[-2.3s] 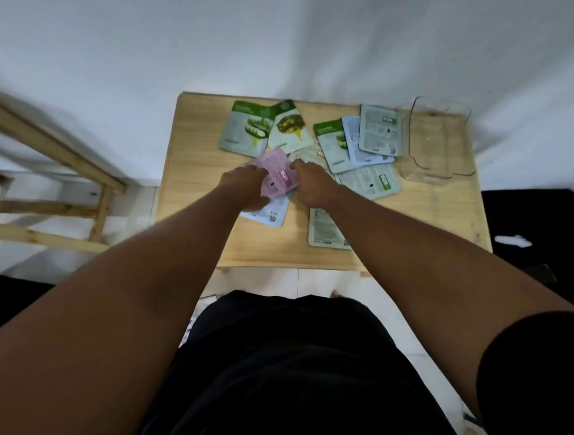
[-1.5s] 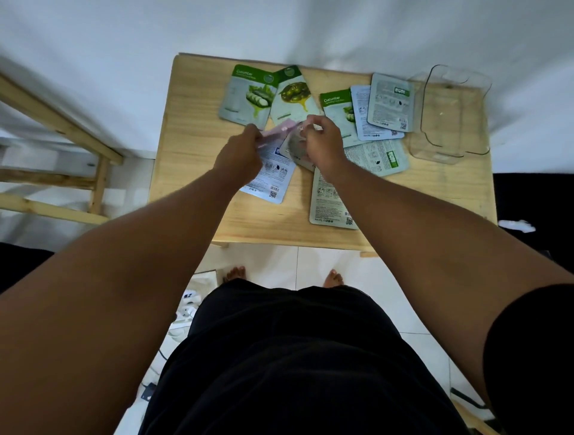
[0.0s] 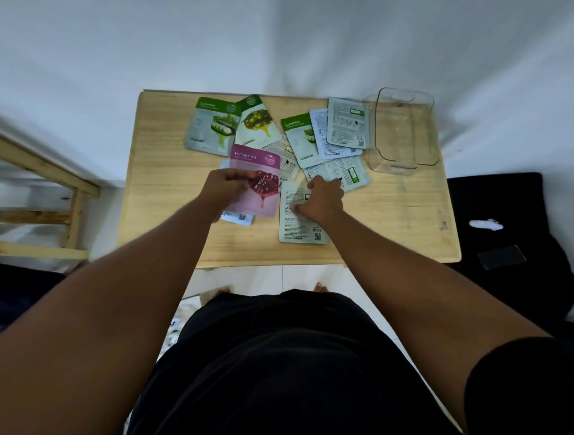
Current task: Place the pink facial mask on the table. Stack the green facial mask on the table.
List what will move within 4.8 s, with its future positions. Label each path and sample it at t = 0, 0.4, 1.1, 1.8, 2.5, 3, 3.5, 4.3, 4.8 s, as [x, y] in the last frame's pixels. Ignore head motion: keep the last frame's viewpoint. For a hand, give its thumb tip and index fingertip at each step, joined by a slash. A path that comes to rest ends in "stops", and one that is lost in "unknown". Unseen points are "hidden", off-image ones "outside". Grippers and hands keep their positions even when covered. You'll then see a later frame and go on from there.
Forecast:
pink pomegranate mask packet: [252, 181] [251, 205] [247, 192] [265, 206] hidden hidden hidden hidden hidden
green olive mask packet: [302, 212] [296, 219] [282, 193] [259, 172] [248, 172] [209, 160] [218, 147] [218, 137] [198, 122]
green olive mask packet: [257, 123] [257, 123] [257, 123] [257, 123] [257, 123] [257, 123] [252, 115] [273, 96] [238, 138]
left hand: [243, 191]/[255, 177] [242, 216]/[256, 202] [235, 206]/[250, 191] [241, 201]/[255, 173] [239, 181]/[242, 166] [202, 170]/[209, 153] [211, 158]/[218, 143] [208, 151]/[215, 128] [219, 148]/[218, 134]
right hand: [290, 209]/[310, 189] [297, 217]/[321, 194] [296, 165]/[299, 169] [268, 174]/[269, 162] [259, 171]/[260, 165] [258, 149]/[262, 147] [245, 133]/[254, 122] [277, 113]/[271, 97] [245, 160]/[241, 135]

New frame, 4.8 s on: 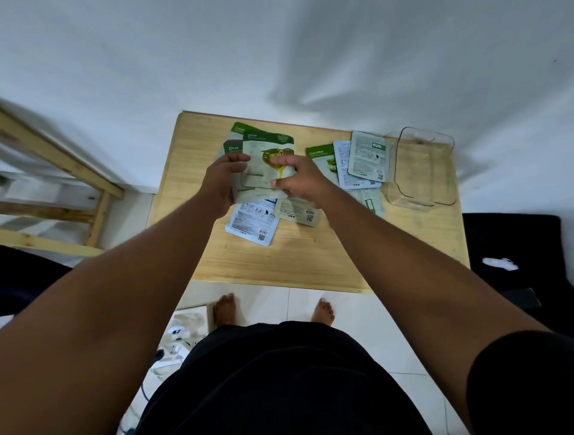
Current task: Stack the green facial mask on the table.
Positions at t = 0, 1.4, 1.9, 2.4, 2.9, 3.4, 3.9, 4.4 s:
green olive mask packet: [266, 166] [198, 174] [211, 169] [238, 161] [245, 165] hidden hidden hidden
green cucumber mask packet: [246, 129] [244, 148] [263, 146] [294, 123] [282, 143] [262, 154] [254, 176] [252, 182]
yellow honey mask packet: [298, 206] [298, 206] [298, 206] [298, 206] [298, 206] [298, 206] [297, 194] [299, 184]
left hand: [248, 173]/[250, 161] [193, 183]/[198, 170] [205, 179]/[211, 161] [233, 173]/[240, 151] [240, 175]/[239, 161] [254, 168]/[259, 151] [244, 188]/[250, 174] [245, 195]/[252, 175]
right hand: [271, 186]/[269, 162] [235, 157]/[255, 144] [264, 157]/[265, 143] [295, 144]/[292, 116] [293, 159]/[285, 132] [282, 149]/[286, 136] [297, 201]/[313, 189] [303, 188]/[323, 167]

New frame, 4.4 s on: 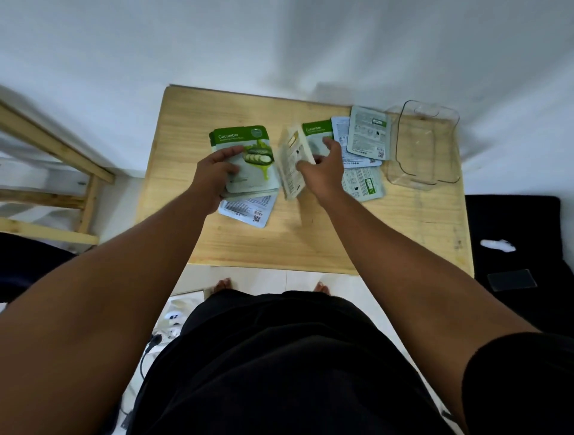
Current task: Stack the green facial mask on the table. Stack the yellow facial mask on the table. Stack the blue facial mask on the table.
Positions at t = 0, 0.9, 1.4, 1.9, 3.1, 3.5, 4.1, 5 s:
green cucumber mask packet: [246, 160] [241, 126] hidden hidden hidden hidden hidden hidden
yellow honey mask packet: [295, 161] [275, 147] [290, 136] [291, 142] [273, 168] [272, 167] [264, 102] hidden
green aloe vera mask packet: [369, 134] [369, 134] [369, 134] [355, 131] [350, 137] [339, 129] [303, 119] [286, 121]
left hand: [238, 174]/[245, 152] [252, 157]/[259, 129] [279, 148]/[279, 131] [282, 156]/[280, 138] [262, 178]/[262, 161] [262, 177]/[261, 158] [272, 143]/[279, 114] [276, 133]/[280, 114]
right hand: [300, 166]/[320, 144] [279, 153]/[283, 139] [309, 130]/[317, 134] [331, 154]/[342, 147] [353, 154]/[370, 156] [361, 133]/[363, 133] [279, 137]/[278, 133] [317, 115]/[320, 110]

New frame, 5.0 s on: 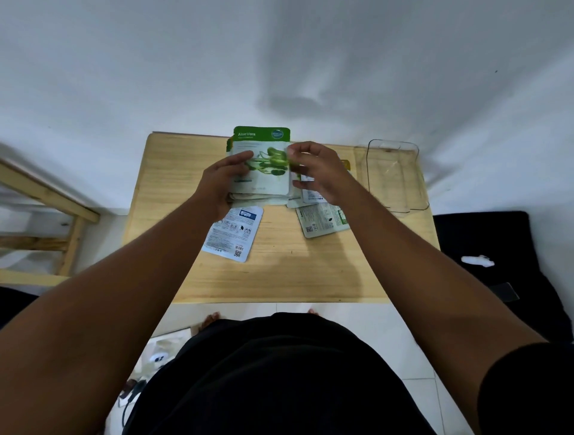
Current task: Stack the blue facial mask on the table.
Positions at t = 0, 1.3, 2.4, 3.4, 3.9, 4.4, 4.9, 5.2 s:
green aloe vera mask packet: [261, 161] [266, 177] [235, 150] hidden hidden hidden hidden hidden
blue blueberry mask packet: [311, 191] [305, 146] [267, 173] [282, 218] [277, 219] [274, 204] [239, 173] [169, 164]
green cucumber mask packet: [294, 181] [294, 181] [294, 181] [294, 181] [299, 181] [301, 174] [270, 162] [227, 169]
left hand: [251, 175]/[254, 157] [255, 192]/[259, 171] [257, 178]/[257, 161] [256, 226]/[257, 206] [252, 229]/[251, 209] [252, 220]/[248, 197] [241, 189]/[239, 165] [215, 179]/[206, 160]
right hand: [286, 158]/[288, 153] [302, 164]/[295, 159] [273, 177]/[274, 157] [310, 228]/[327, 212] [296, 190]/[315, 178] [305, 189]/[305, 169] [270, 180]/[273, 159] [225, 188]/[228, 166]

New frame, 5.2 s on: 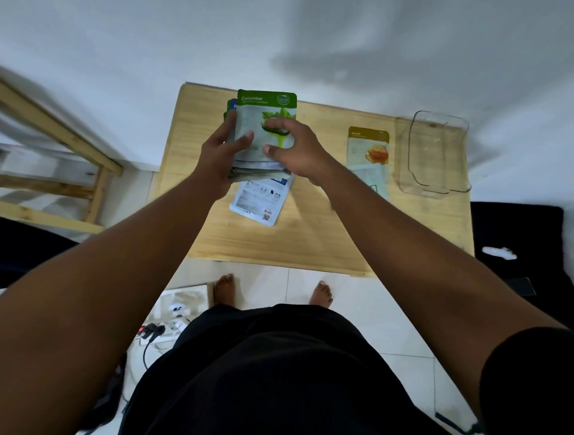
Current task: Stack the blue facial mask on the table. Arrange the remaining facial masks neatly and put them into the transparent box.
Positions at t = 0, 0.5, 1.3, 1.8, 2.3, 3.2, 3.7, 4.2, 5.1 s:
green cucumber mask packet: [265, 127] [235, 133] [215, 158] [219, 157] [270, 145] [299, 91] [310, 88] [290, 99] [281, 143]
blue blueberry mask packet: [261, 198] [259, 193] [258, 188] [269, 184] [296, 136] [312, 131] [320, 126] [309, 140] [297, 177]
green aloe vera mask packet: [366, 183] [366, 183] [366, 183] [366, 183] [366, 183] [366, 183] [366, 183] [366, 183] [354, 186]
left hand: [255, 136]/[245, 115] [225, 148]/[227, 129] [209, 171]/[208, 154] [212, 169]/[210, 152] [266, 160]/[267, 141] [287, 118]/[289, 101] [299, 127]/[295, 100] [295, 151]/[295, 137] [286, 186]/[284, 174]
right hand: [264, 147]/[267, 124] [274, 175]/[295, 171] [252, 199]/[286, 172] [276, 186]/[280, 182] [286, 137]/[289, 131] [316, 143]/[322, 122] [323, 138]/[326, 122] [359, 143]/[357, 141] [364, 178]/[375, 163]

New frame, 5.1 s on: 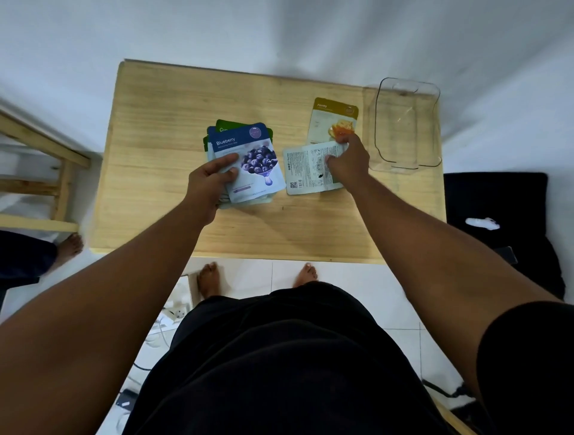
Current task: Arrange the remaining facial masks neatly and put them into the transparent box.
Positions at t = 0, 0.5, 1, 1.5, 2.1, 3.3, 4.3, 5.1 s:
green cucumber mask packet: [229, 125] [261, 99] hidden hidden hidden hidden hidden hidden
blue blueberry mask packet: [248, 163] [264, 148] [241, 164] hidden hidden hidden hidden hidden
green aloe vera mask packet: [316, 168] [290, 143] [265, 130] [256, 119] [253, 111] [251, 117] [209, 91] hidden
yellow honey mask packet: [332, 123] [332, 123] [332, 123] [332, 123] [332, 123] [332, 91] [265, 123] [261, 124]
left hand: [239, 173]/[237, 159] [252, 153]/[257, 139] [248, 141]/[250, 137] [247, 121]/[216, 91] [244, 127]/[245, 109] [242, 133]/[243, 115] [246, 145]/[247, 113] [252, 138]/[244, 133]
right hand: [327, 158]/[339, 141] [288, 101]/[294, 101] [276, 115]/[280, 98] [266, 131]/[268, 105] [284, 104]/[280, 110] [336, 96]/[340, 80] [274, 116]/[284, 101] [281, 137]/[292, 134]

